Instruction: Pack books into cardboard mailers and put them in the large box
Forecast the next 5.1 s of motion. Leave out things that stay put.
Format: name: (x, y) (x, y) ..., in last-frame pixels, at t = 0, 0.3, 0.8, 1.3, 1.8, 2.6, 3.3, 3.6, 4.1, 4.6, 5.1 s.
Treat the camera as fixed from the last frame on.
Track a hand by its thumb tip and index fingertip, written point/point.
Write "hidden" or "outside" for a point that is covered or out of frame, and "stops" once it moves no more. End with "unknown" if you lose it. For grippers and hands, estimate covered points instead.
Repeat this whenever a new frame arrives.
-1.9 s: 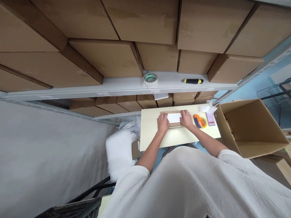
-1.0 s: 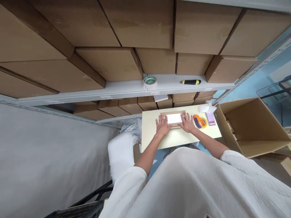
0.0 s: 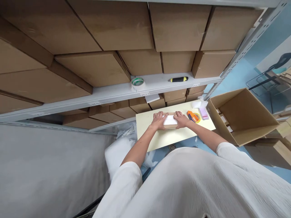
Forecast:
small cardboard mailer with white label: (170, 121) (185, 115) (243, 116) (254, 116) (237, 114) (217, 125) (208, 126) (209, 125) (218, 125) stops
left hand: (164, 129)/(168, 113) (173, 122)/(181, 106) (220, 120)/(231, 107) (233, 116)/(241, 112) (223, 116)/(227, 115) (209, 128)/(211, 128) (201, 129)/(203, 130) (202, 128)/(203, 129) (210, 122)/(210, 123) (221, 117)/(221, 116) (228, 120)/(228, 117)
right hand: (177, 129)/(174, 119) (188, 125)/(187, 114) (231, 126)/(236, 117) (243, 127)/(248, 121) (228, 125)/(233, 122) (212, 134)/(214, 130) (205, 133)/(206, 131) (207, 132)/(206, 131) (216, 131)/(216, 129) (230, 126)/(228, 125) (234, 122)/(231, 120)

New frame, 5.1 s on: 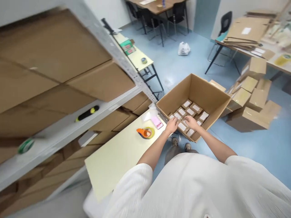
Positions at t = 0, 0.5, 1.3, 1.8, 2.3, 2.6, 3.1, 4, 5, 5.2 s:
orange and blue tape dispenser: (145, 133) (145, 133) (143, 135) (136, 136) (52, 143) (40, 142) (44, 138) stops
left hand: (177, 123)/(178, 118) (147, 152)/(146, 145) (124, 180)/(126, 173) (119, 166)/(119, 160) (104, 168)/(104, 162) (98, 178)/(99, 171) (95, 184)/(95, 177) outside outside outside
right hand: (186, 121)/(183, 118) (153, 142)/(150, 140) (144, 141)/(146, 135) (139, 140)/(141, 138) (67, 145)/(69, 139) (50, 141)/(56, 135) (45, 157)/(38, 154) outside outside outside

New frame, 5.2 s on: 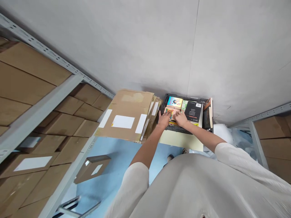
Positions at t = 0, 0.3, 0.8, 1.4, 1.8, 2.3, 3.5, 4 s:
small pink book: (172, 113) (172, 112) (178, 108) (214, 128) (260, 180) (269, 217) (263, 202) (258, 196)
left hand: (168, 119)/(173, 114) (167, 118)/(171, 115) (170, 113)/(175, 111) (206, 134)/(213, 135) (251, 184)/(260, 189) outside (260, 200)/(262, 204) (251, 193)/(257, 198)
right hand: (176, 118)/(175, 116) (176, 117)/(176, 117) (181, 114)/(180, 112) (218, 143)/(216, 136) (269, 207)/(263, 193) outside outside/(271, 216) (256, 206)/(260, 201)

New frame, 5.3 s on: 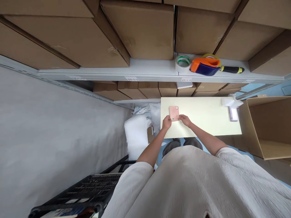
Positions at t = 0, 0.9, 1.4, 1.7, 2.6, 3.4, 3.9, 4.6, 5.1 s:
small pink book: (174, 113) (176, 114) (171, 114) (171, 114) (168, 107) stops
black and yellow utility knife: (232, 70) (232, 70) (232, 70) (232, 70) (232, 70) (232, 70) (229, 69) (233, 76) (223, 113)
left hand: (170, 119)/(172, 116) (174, 116)/(174, 114) (167, 117)/(167, 112) (170, 125)/(173, 120) (170, 123)/(169, 114) (180, 120)/(182, 112) (195, 119)/(193, 112) (204, 121)/(201, 115) (207, 124)/(205, 118)
right hand: (179, 117)/(178, 116) (179, 114)/(178, 116) (176, 120)/(175, 120) (177, 124)/(173, 122) (175, 123)/(170, 116) (209, 107)/(207, 103) (231, 80)/(229, 73) (237, 82)/(236, 77) (223, 117)/(223, 116)

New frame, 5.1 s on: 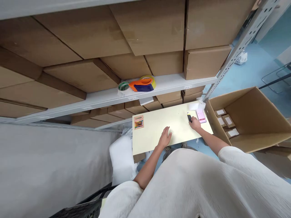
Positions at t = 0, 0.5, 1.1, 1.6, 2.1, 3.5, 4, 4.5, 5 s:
orange and blue tape dispenser: (143, 85) (143, 85) (143, 85) (141, 86) (150, 89) (184, 123) stops
black and yellow utility knife: (190, 118) (192, 121) (192, 124) stops
left hand: (171, 133)/(170, 127) (170, 135)/(170, 129) (160, 132)/(161, 126) (149, 134)/(151, 129) (152, 133)/(154, 129) (165, 138)/(167, 134) (152, 141)/(152, 136) (128, 163)/(129, 157) (116, 177)/(115, 171)
right hand: (190, 122)/(191, 121) (192, 125)/(193, 122) (159, 96)/(157, 89) (146, 90)/(146, 84) (155, 98)/(155, 93) (182, 127)/(184, 125) (167, 126)/(167, 125) (139, 144)/(140, 143) (118, 158)/(119, 156)

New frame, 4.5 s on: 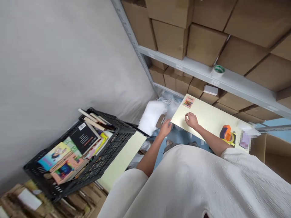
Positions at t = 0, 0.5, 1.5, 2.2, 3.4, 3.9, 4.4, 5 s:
thin white foam sheet: hidden hidden (156, 111) (154, 112) (152, 108) (169, 106) (190, 120) (193, 122)
left hand: (171, 123)/(172, 120) (155, 125)/(156, 121) (157, 117)/(156, 115) (156, 118)/(156, 116) (156, 114)/(156, 111) (169, 114)/(172, 110) (188, 123)/(189, 119) (187, 124)/(189, 121)
right hand: (186, 117)/(185, 117) (164, 114)/(164, 114) (159, 108)/(160, 106) (157, 109)/(158, 106) (156, 102)/(156, 103) (180, 107)/(178, 106) (201, 124)/(199, 122) (200, 128)/(199, 125)

